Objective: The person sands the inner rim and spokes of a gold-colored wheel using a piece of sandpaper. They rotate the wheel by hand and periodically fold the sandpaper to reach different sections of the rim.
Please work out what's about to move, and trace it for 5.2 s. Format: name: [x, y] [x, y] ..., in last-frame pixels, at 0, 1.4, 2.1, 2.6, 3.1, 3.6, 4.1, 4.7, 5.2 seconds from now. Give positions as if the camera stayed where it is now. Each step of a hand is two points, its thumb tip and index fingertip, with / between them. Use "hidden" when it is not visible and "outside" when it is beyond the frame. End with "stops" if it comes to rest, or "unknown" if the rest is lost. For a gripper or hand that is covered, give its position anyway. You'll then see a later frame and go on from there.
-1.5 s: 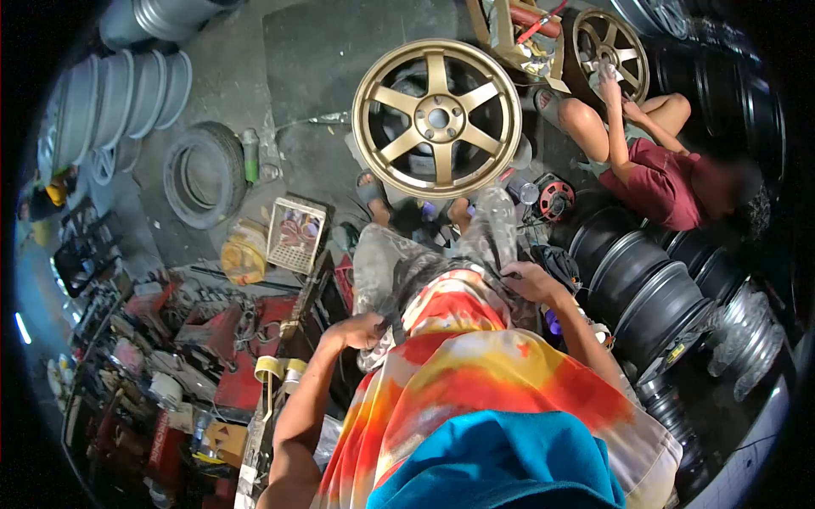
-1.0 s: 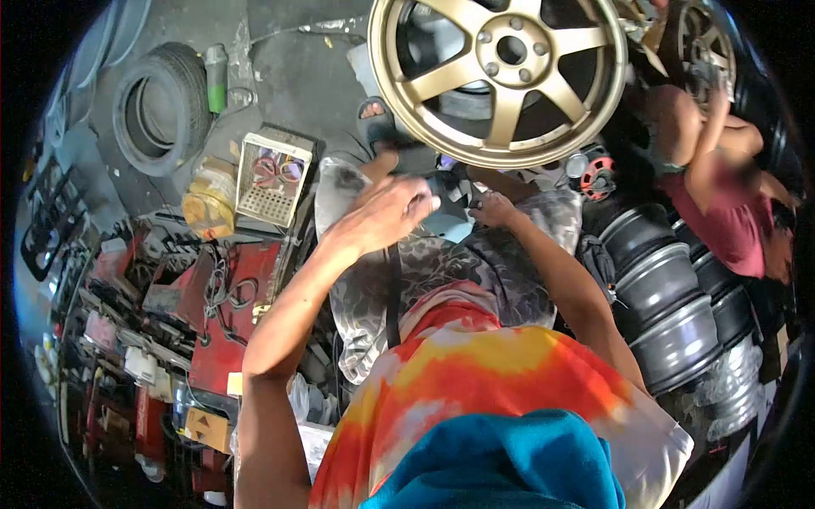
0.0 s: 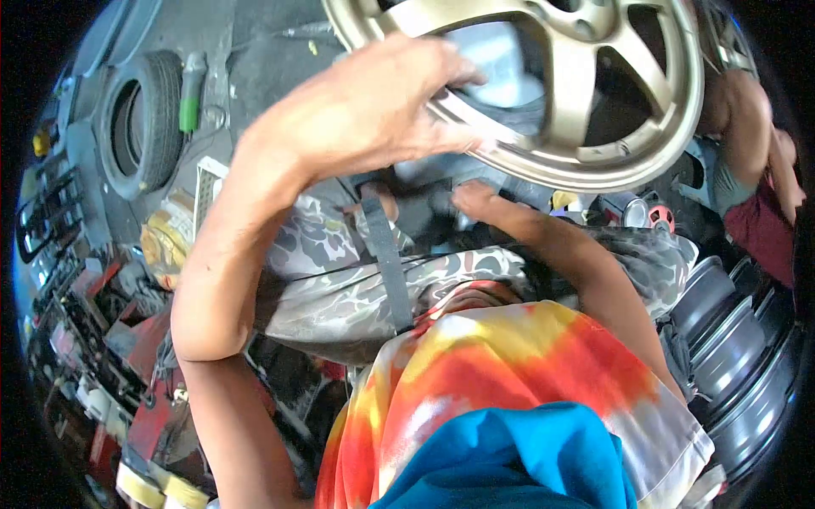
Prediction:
gold six-spoke wheel: [548, 32] [546, 15] [533, 24] [532, 29] [537, 31] [537, 31] [537, 31] [525, 20] [523, 18]
purple sandpaper piece: hidden [694, 218] [671, 233] [625, 210] [597, 195] [606, 197] [539, 157] [448, 160] [425, 146]
left hand: [467, 133]/[471, 69] [503, 195]/[506, 123] [490, 205]/[506, 181] [462, 211]/[474, 167] [558, 155]/[549, 119] [587, 172]/[579, 161] [517, 85]/[521, 38] outside outside
right hand: [462, 204]/[465, 204] [681, 194]/[688, 207] [674, 225]/[666, 203] [613, 201]/[611, 200] [596, 199]/[593, 184] [592, 190]/[590, 166] [525, 160]/[524, 141] [445, 160]/[441, 145] [431, 157]/[423, 142]

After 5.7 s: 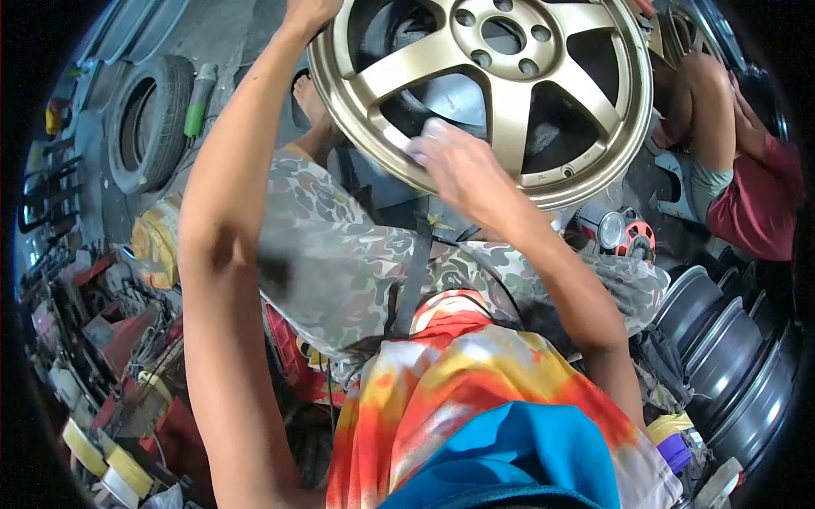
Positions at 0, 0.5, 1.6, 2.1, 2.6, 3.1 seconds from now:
purple sandpaper piece: [422, 148] [404, 141] hidden hidden [442, 159] [408, 143]

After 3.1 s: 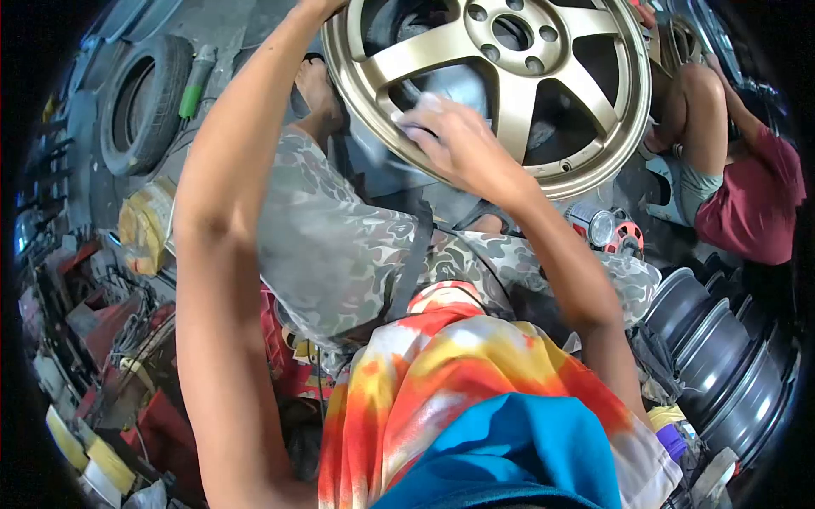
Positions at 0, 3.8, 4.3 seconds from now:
purple sandpaper piece: [415, 126] hidden [544, 148]

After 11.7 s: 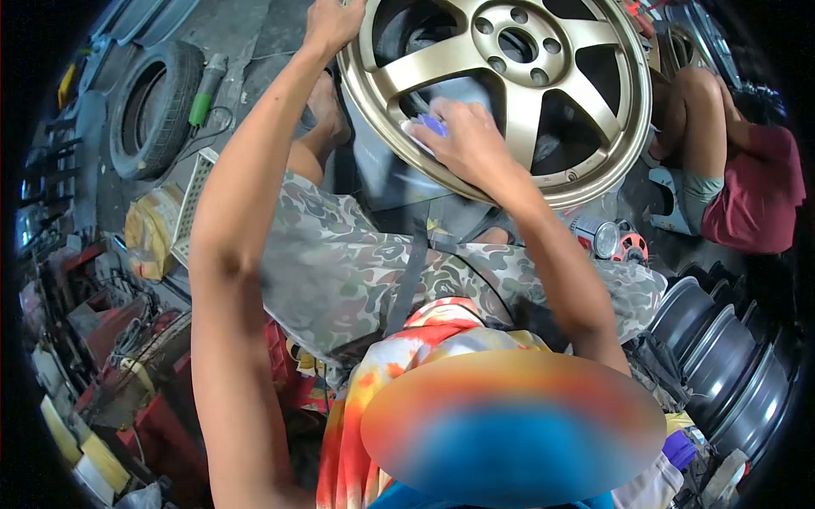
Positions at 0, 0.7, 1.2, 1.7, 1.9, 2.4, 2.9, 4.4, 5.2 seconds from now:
purple sandpaper piece: [432, 126] [581, 158] [650, 171] [632, 163] [635, 163] [603, 157] [547, 184] [442, 141] [435, 137]
left hand: outside outside [451, 152]/[416, 132] [458, 144]/[426, 129] [546, 119]/[520, 97] [597, 133]/[578, 131] [540, 177]/[542, 148] outside outside
right hand: [419, 131]/[438, 119] [564, 150]/[575, 139] [644, 166]/[642, 164] [632, 162]/[623, 146] [637, 161]/[628, 143] [599, 171]/[582, 144] [546, 177]/[530, 139] [423, 131]/[440, 134] [422, 132]/[434, 127]

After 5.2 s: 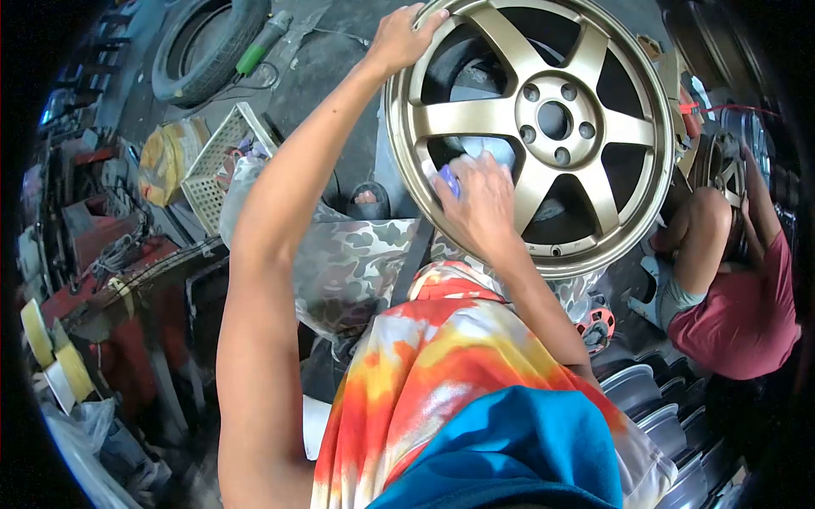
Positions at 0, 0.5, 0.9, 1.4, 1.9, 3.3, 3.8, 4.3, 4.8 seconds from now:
left hand: [436, 15]/[435, 8] [437, 13]/[431, 7] [440, 13]/[436, 10] [423, 29]/[411, 32] [427, 30]/[415, 30] [426, 31]/[416, 21] stops

